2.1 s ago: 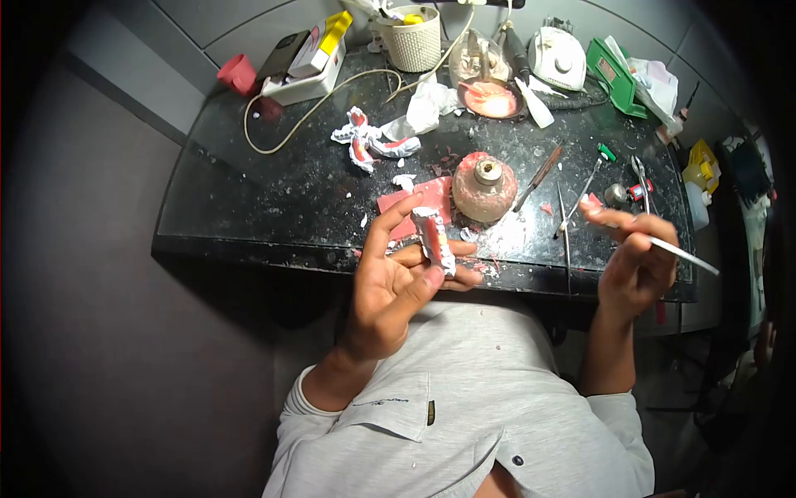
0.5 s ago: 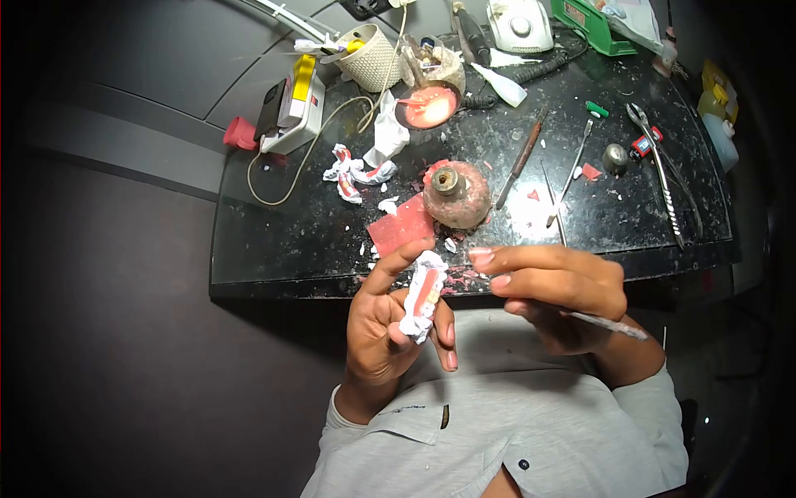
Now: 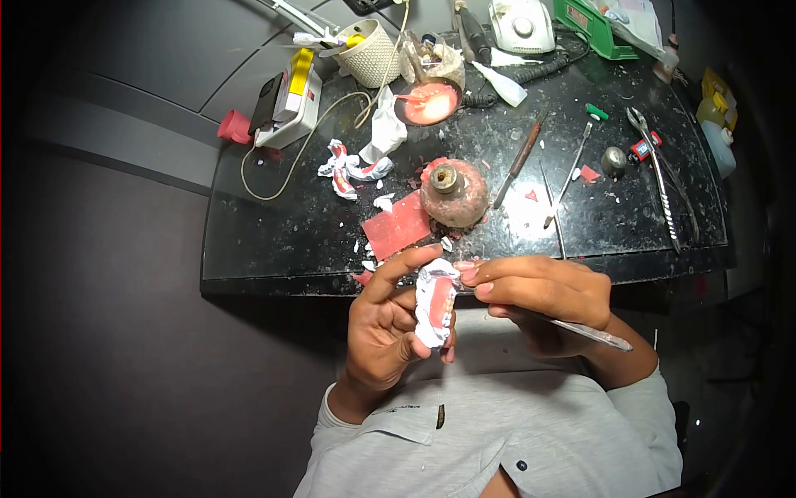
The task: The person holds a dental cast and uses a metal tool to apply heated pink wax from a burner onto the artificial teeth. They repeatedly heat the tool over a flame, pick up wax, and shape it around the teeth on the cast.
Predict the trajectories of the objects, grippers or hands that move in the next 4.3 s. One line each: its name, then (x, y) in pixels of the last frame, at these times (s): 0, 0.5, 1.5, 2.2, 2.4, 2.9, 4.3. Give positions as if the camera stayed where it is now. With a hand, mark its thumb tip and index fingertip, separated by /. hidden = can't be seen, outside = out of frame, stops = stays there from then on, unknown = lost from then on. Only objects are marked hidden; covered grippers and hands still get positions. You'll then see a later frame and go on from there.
white dental cast with pink wax and teeth: (437, 303) (435, 300) (435, 275) (420, 264) (428, 268) (432, 268) (421, 265)
flat-handled metal wax carver: (560, 324) (557, 321) (557, 315) (508, 343) (506, 353) (507, 364) (593, 285)
left hand: (427, 344)/(418, 241) (432, 344)/(414, 240) (462, 312)/(399, 237) (377, 271)/(400, 243) (391, 278)/(405, 236) (408, 301)/(420, 251) (374, 276)/(416, 235)
right hand: (488, 302)/(484, 283) (486, 300)/(483, 287) (497, 286)/(492, 270) (460, 300)/(451, 283) (458, 307)/(447, 291) (451, 327)/(444, 300) (554, 244)/(550, 212)

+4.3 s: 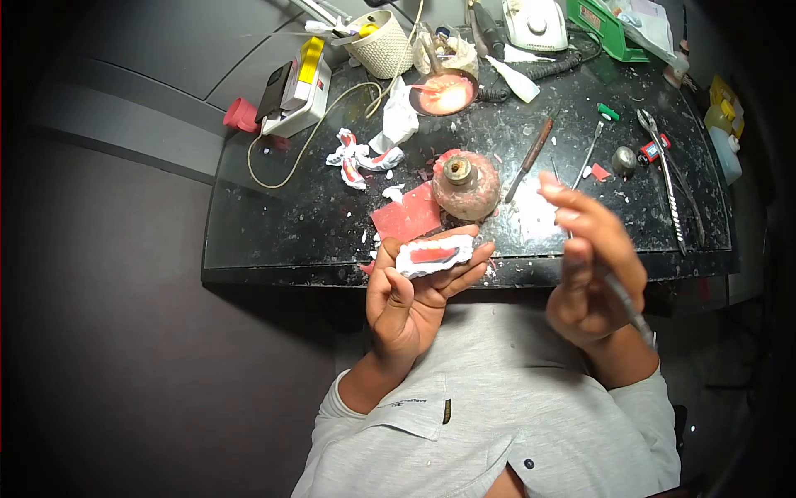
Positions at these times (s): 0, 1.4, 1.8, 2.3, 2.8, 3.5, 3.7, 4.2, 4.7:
white dental cast with pink wax and teeth: (434, 255) (399, 266) (399, 246) (386, 231) (378, 229) (378, 211) (374, 193) (409, 175) (424, 175)
flat-handled metal wax carver: (609, 280) (620, 224) (622, 225) (620, 226) (539, 216) (572, 211) (590, 208) (608, 214) (610, 214)
left hand: (386, 265)/(429, 225) (369, 234)/(412, 202) (381, 234)/(391, 192) (365, 247)/(388, 193) (330, 220)/(395, 205) (360, 213)/(378, 191) (364, 201)/(370, 171) (384, 180)/(390, 178) (411, 190)/(393, 181)
right hand: (571, 238)/(568, 205) (585, 198)/(569, 187) (581, 197)/(568, 188) (574, 198)/(569, 188) (511, 197)/(493, 158) (538, 193)/(527, 169) (561, 182)/(551, 158) (579, 180)/(571, 156) (569, 188)/(600, 157)

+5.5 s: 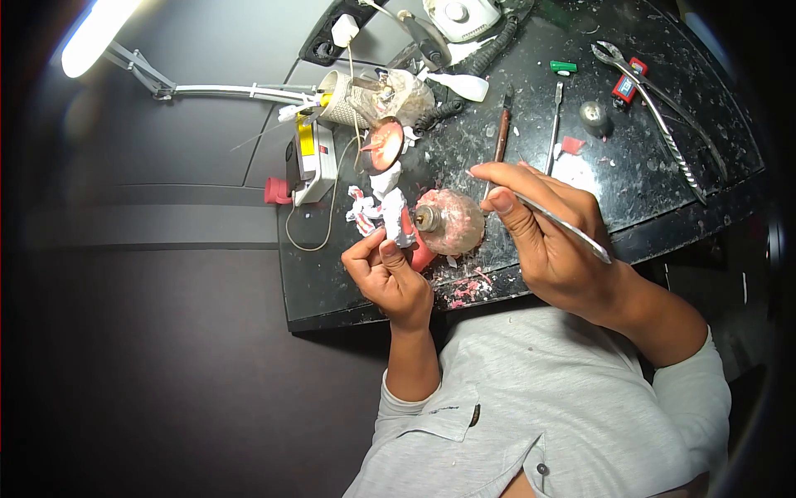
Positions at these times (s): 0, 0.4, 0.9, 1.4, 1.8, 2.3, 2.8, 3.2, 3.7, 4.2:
white dental cast with pink wax and teeth: (398, 218) (375, 228) (356, 237) (383, 221) (391, 228) (384, 215) (357, 286) (361, 310) (365, 304) (359, 272)
flat-handled metal wax carver: (545, 213) (545, 214) (542, 213) (546, 214) (547, 213) (546, 213) (522, 217) (515, 218) (518, 219) (560, 188)
left hand: (387, 239)/(379, 230) (368, 253)/(362, 232) (372, 245)/(360, 229) (397, 226)/(386, 230) (402, 229)/(392, 234) (397, 224)/(387, 228) (356, 314)/(356, 281) (350, 345)/(371, 317) (351, 338)/(371, 310) (355, 300)/(363, 279)
right hand: (494, 206)/(499, 164) (495, 209)/(507, 165) (494, 196)/(490, 180) (497, 208)/(505, 166) (497, 208)/(509, 167) (496, 206)/(500, 171) (493, 193)/(482, 178) (493, 191)/(479, 176) (495, 194)/(480, 178) (574, 195)/(613, 208)

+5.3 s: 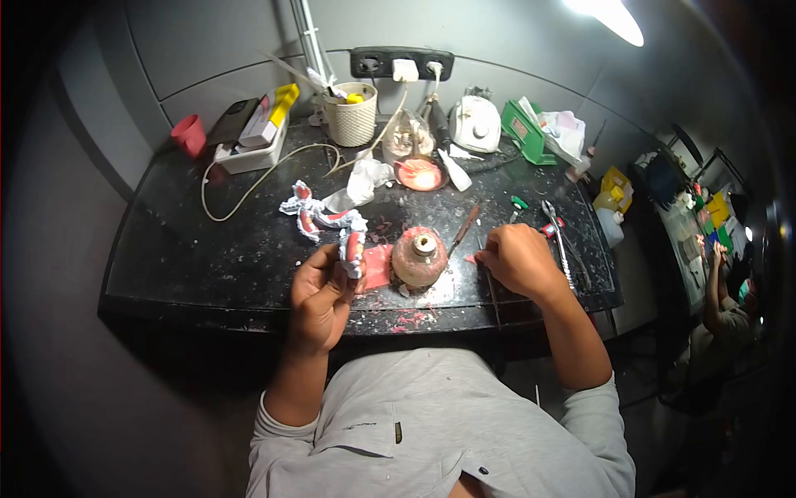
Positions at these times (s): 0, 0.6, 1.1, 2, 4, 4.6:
white dental cast with pink wax and teeth: (353, 245) (354, 248) (355, 247) (350, 243) (355, 269) (368, 278)
thin metal wax spatula: (490, 281) (495, 238) (500, 228) (487, 219) (482, 224) (485, 231)
left hand: (345, 264)/(354, 242) (338, 268)/(349, 243) (339, 262)/(350, 243) (337, 259)/(350, 243) (338, 286)/(351, 269) (346, 294)/(366, 280)
right hand: (481, 253)/(496, 255) (503, 189)/(503, 197) (514, 201)/(514, 197) (510, 208)/(507, 202) (507, 210)/(501, 208) (512, 217)/(507, 211)

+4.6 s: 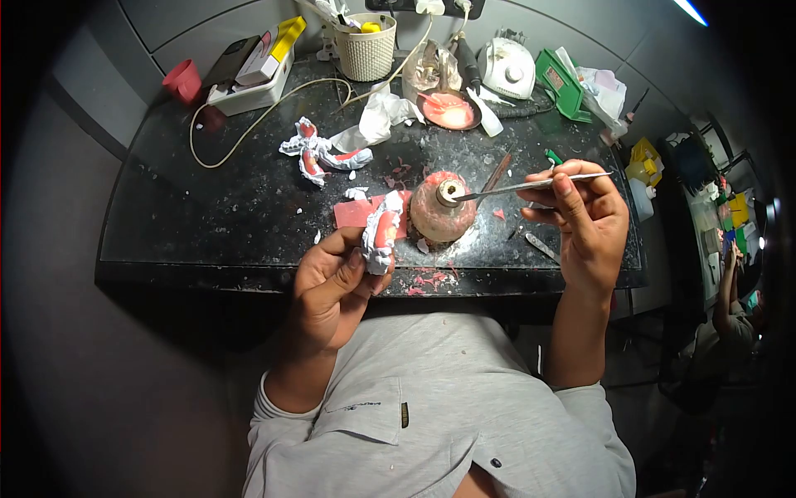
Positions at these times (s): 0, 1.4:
white dental cast with pink wax and teeth: (383, 233) (404, 249)
left hand: (355, 253)/(381, 234) (374, 258)/(398, 249)

